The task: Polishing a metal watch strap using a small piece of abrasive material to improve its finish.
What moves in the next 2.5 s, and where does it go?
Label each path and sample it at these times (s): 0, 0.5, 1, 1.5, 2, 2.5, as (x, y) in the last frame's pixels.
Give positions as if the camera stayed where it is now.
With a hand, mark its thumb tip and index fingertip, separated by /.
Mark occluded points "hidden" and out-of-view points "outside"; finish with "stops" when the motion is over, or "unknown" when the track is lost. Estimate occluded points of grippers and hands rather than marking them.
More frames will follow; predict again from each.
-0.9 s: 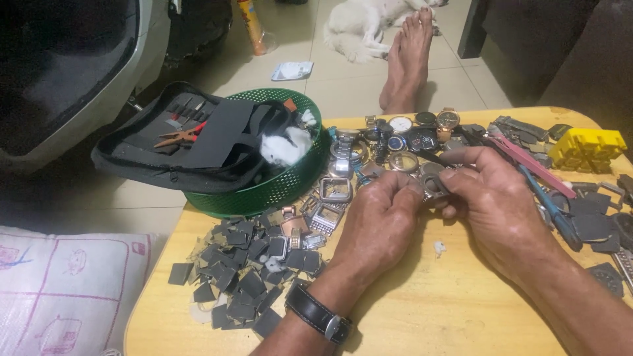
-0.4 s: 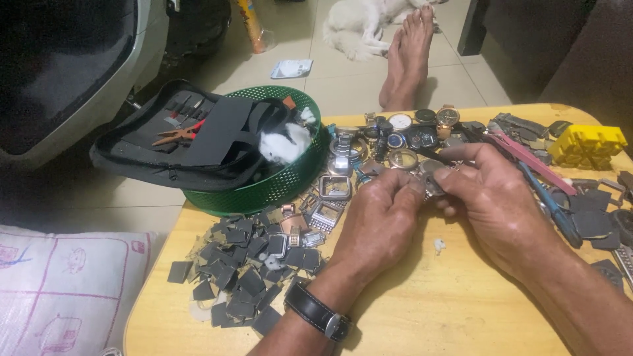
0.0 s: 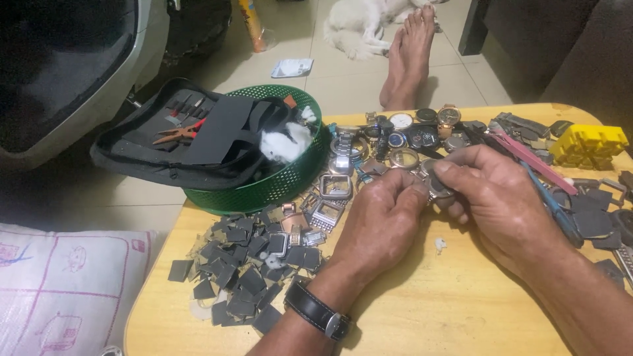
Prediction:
left hand: (416, 190)/(424, 205) (417, 189)/(424, 207) (411, 183)/(419, 193) (414, 186)/(423, 200) (417, 191)/(424, 209) (418, 190)/(424, 209)
right hand: (446, 169)/(442, 163) (448, 167)/(445, 159) (442, 175)/(439, 151) (448, 167)/(446, 156) (446, 172)/(441, 168) (441, 173)/(435, 177)

